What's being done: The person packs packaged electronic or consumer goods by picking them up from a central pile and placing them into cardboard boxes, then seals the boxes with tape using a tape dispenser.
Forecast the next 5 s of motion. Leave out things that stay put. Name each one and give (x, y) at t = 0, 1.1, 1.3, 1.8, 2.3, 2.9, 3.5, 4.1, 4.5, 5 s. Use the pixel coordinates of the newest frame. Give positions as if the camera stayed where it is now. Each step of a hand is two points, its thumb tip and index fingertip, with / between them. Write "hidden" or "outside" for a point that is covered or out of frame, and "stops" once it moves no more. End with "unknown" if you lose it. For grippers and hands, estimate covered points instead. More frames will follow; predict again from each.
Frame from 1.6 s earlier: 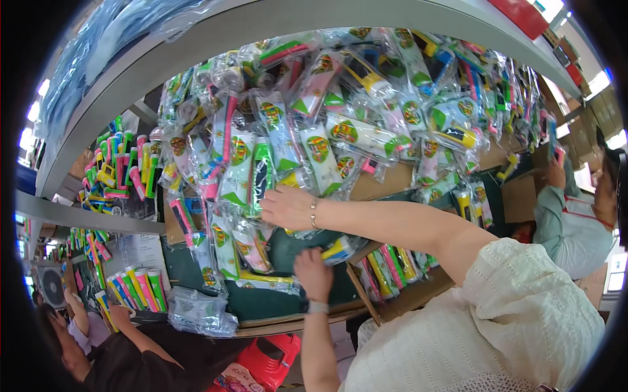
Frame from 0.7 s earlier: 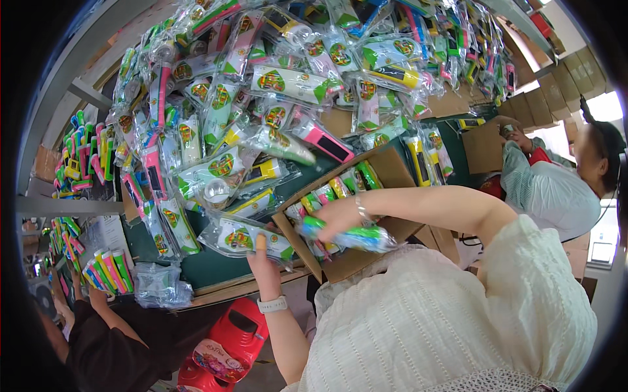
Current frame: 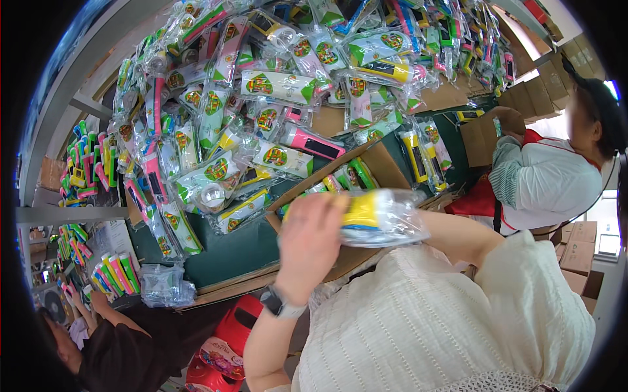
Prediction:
bagged yellow and blue flashlight: (375, 218) (323, 219) (319, 218) (318, 219) (322, 217) (333, 211) (375, 214) (384, 230) (376, 245) (370, 243)
bagged yellow flashlight: (243, 211) (243, 211) (253, 204) (245, 236) (274, 230) stops
left hand: (335, 231)/(343, 200) (253, 225)/(240, 215) (251, 218)/(244, 202) (248, 241)/(239, 235) (312, 250)/(317, 233) (360, 246)/(364, 238) (311, 219)/(309, 212) (314, 219)/(312, 210) (313, 231)/(315, 224) (316, 235)/(312, 232)
right hand: (344, 204)/(325, 210) (315, 229)/(335, 224) (312, 230)/(329, 213) (317, 227)/(322, 217) (353, 253)/(363, 247) (376, 244)/(383, 237) (422, 225)/(425, 221) (440, 222)/(440, 219) (428, 241)/(428, 235) (335, 239)/(339, 228)

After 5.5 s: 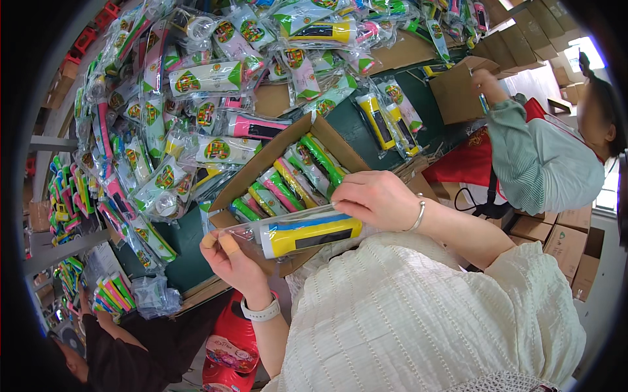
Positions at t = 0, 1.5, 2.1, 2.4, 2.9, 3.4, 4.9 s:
bagged yellow and blue flashlight: (307, 233) (278, 214) (247, 208) stops
bagged yellow flashlight: (207, 218) (218, 225) (318, 196) (290, 202) (286, 201) (266, 194) (266, 194)
bagged green flashlight with white card: (225, 150) (225, 150) (225, 150) (232, 150) (194, 139) (323, 204) hidden
bagged pink flashlight: (257, 128) (257, 128) (257, 128) (257, 128) (257, 128) (257, 128) (305, 170)
left hand: (221, 234)/(220, 229) (222, 233)/(204, 230) (217, 216)/(211, 199) (221, 160)/(228, 143) (205, 166)/(204, 149) (306, 227)/(309, 209) (323, 225)/(322, 208)
right hand: (342, 208)/(344, 202) (276, 227)/(291, 199) (298, 195)/(297, 182) (271, 197)/(291, 185) (283, 208)/(294, 186) (328, 214)/(309, 217) (302, 155)/(269, 158)

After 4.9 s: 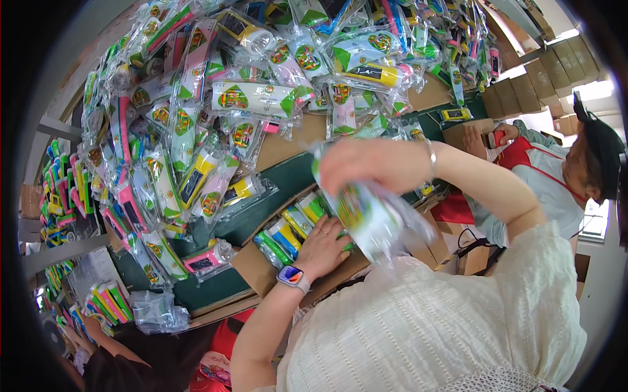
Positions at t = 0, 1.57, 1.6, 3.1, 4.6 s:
small cardboard box: (309, 235) (309, 235) (309, 235) (309, 235) (324, 230)
left hand: (347, 252)/(348, 237) (365, 223)/(362, 209) (362, 226)/(360, 211) (355, 198)/(357, 185) (345, 262)/(355, 239)
right hand: (359, 194)/(333, 194) (257, 190)/(252, 176) (262, 190)/(256, 175) (379, 229)/(374, 216) (319, 229)/(296, 206)

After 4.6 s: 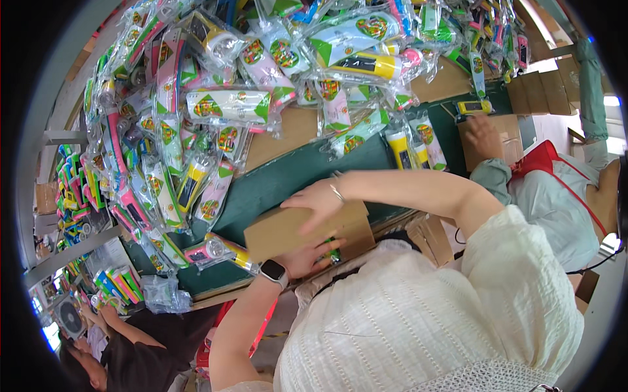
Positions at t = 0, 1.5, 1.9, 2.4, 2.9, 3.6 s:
red tape dispenser: hidden hidden (361, 221) (358, 232) (346, 235) (335, 239)
left hand: (330, 264)/(343, 242) (313, 192)/(306, 182) (313, 197)/(308, 191) (295, 221)/(294, 210) (280, 245)/(281, 243) (259, 211)/(253, 199)

